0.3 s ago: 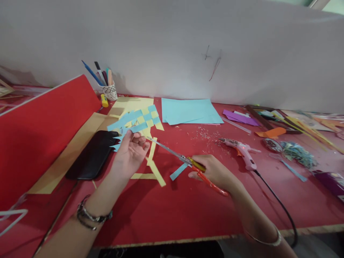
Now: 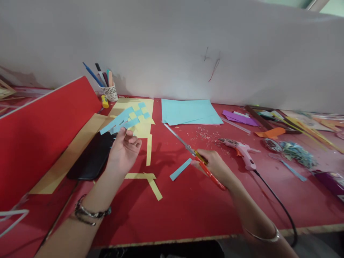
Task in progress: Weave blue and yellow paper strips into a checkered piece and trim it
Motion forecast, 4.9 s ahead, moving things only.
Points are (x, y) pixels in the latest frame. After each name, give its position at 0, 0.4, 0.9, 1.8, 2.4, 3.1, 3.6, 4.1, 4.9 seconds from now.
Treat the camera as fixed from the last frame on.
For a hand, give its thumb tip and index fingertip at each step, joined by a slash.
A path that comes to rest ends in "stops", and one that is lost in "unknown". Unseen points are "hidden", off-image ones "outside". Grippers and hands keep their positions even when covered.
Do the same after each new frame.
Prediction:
blue and yellow woven paper piece: (138, 115) (184, 149) (188, 151) (200, 144) (199, 146) (199, 146) (199, 145) (197, 145) (185, 146)
scissors with red and yellow handles: (192, 152) (205, 144) (210, 142) (228, 140) (226, 140) (226, 139) (226, 139) (222, 139) (209, 142)
short yellow paper strip: (149, 150) (149, 150) (149, 150) (160, 154) (161, 181) hidden hidden hidden hidden
short yellow paper strip: (155, 188) (155, 188) (155, 188) (155, 188) (155, 188) (190, 179) hidden hidden hidden
short blue paper strip: (181, 169) (181, 169) (181, 169) (181, 169) (181, 169) (194, 169) (155, 124) hidden hidden
left hand: (127, 122)/(125, 133) (164, 163)/(168, 157) (173, 164)/(172, 153) (150, 152)/(161, 149) (137, 176)/(144, 180) (170, 173)/(173, 173) (147, 127)/(145, 137) (135, 111)/(133, 106) (188, 149)/(181, 168)
right hand: (188, 161)/(205, 163) (190, 156)/(195, 164) (190, 155)/(198, 157) (206, 144)/(212, 149) (204, 145)/(209, 149) (203, 144)/(208, 149) (204, 144)/(208, 150) (201, 143)/(206, 149) (192, 148)/(200, 155)

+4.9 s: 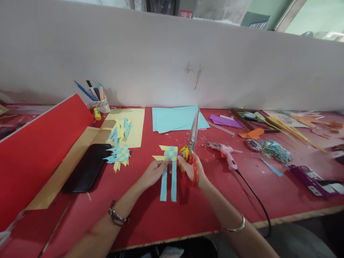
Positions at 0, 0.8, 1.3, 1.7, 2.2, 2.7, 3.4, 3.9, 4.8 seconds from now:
blue and yellow woven paper piece: (170, 153) (129, 134) (132, 136) (133, 135) (132, 134) (131, 134) (134, 135) (139, 134) (139, 134)
scissors with red and yellow handles: (191, 148) (175, 164) (174, 165) (175, 165) (177, 162) (175, 163) (177, 162) stops
left hand: (172, 156)/(168, 173) (133, 139)/(136, 155) (136, 140)/(138, 159) (137, 140)/(138, 157) (136, 140)/(139, 157) (135, 139)/(138, 156) (140, 143)/(140, 154) (145, 145)/(144, 152) (146, 147)/(146, 151)
right hand: (176, 155)/(185, 160) (172, 174)/(184, 171) (172, 175)/(186, 172) (170, 176)/(186, 171) (172, 177)/(184, 171) (172, 178)/(184, 172) (173, 171)/(186, 170) (172, 172)/(187, 170) (175, 171)/(189, 170)

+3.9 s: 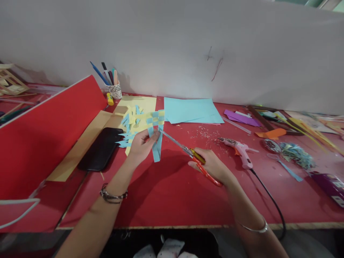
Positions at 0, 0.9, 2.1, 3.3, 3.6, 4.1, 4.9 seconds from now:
blue and yellow woven paper piece: (155, 120) (154, 121) (142, 115) (139, 114) (144, 119) (153, 116) (146, 114)
scissors with red and yellow handles: (190, 153) (191, 152) (194, 145) (189, 147) (189, 148) (188, 151) (185, 154)
left hand: (160, 132)/(158, 139) (160, 135)/(159, 139) (155, 128)/(153, 133) (146, 121)/(145, 131) (148, 127)/(147, 138) (157, 134)/(157, 140) (155, 133)/(156, 144)
right hand: (185, 163)/(201, 162) (188, 163)/(203, 163) (188, 150)/(204, 155) (184, 153)/(200, 158) (183, 154)/(199, 158) (185, 159)/(192, 159) (181, 163)/(189, 161)

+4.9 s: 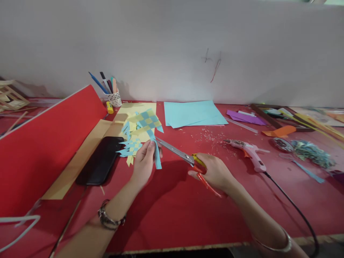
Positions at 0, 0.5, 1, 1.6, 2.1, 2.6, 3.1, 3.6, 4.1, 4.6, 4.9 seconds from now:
blue and yellow woven paper piece: (147, 120) (156, 123) (148, 120) (156, 123) (157, 123) (155, 124) (161, 151) (161, 151) (161, 152) (159, 153) (181, 169)
scissors with red and yellow handles: (190, 160) (191, 161) (191, 159) (191, 161) (191, 162) (191, 162) (193, 158) (194, 155) (195, 151) stops
bunch of blue paper offcuts: hidden hidden hidden hidden hidden hidden (155, 165) (137, 116) (138, 118) stops
left hand: (157, 140)/(159, 151) (163, 141)/(163, 155) (158, 140)/(160, 150) (162, 142)/(163, 153) (161, 141)/(163, 153) (162, 141)/(163, 152) (162, 143)/(159, 157) (138, 113)/(139, 118) (159, 159)/(153, 152) (152, 155)/(153, 160) (170, 157)/(161, 166)
right hand: (187, 171)/(196, 168) (187, 172)/(201, 171) (188, 174)/(196, 167) (187, 172)/(201, 171) (186, 172)/(202, 172) (187, 173)/(203, 173) (188, 166)/(205, 168) (190, 162)/(206, 165) (196, 159)/(201, 157) (198, 160)/(201, 154) (198, 155)/(199, 155)

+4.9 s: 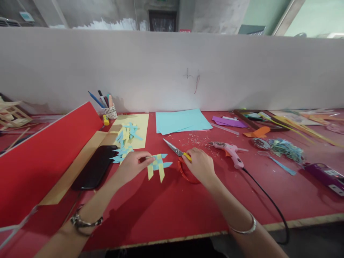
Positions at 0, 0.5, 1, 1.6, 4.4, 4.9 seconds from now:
blue and yellow woven paper piece: (157, 163) (170, 175) (168, 180) (167, 182) (165, 175) (164, 173)
left hand: (155, 158)/(148, 167) (167, 161)/(155, 170) (167, 165)/(156, 172) (167, 165)/(156, 173) unknown
right hand: (183, 156)/(184, 157) (171, 165)/(172, 171) (171, 165)/(178, 171) (172, 166)/(177, 172) (171, 169)/(174, 173) (170, 168)/(173, 173)

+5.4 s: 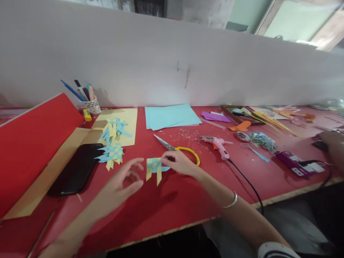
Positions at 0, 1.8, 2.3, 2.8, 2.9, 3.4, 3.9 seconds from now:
blue and yellow woven paper piece: (155, 166) (160, 174) (160, 173) (160, 177) (163, 190) stops
left hand: (132, 182)/(134, 168) (156, 171)/(151, 179) (156, 170)/(152, 178) (158, 173)/(154, 181) (163, 183)/(156, 190) stops

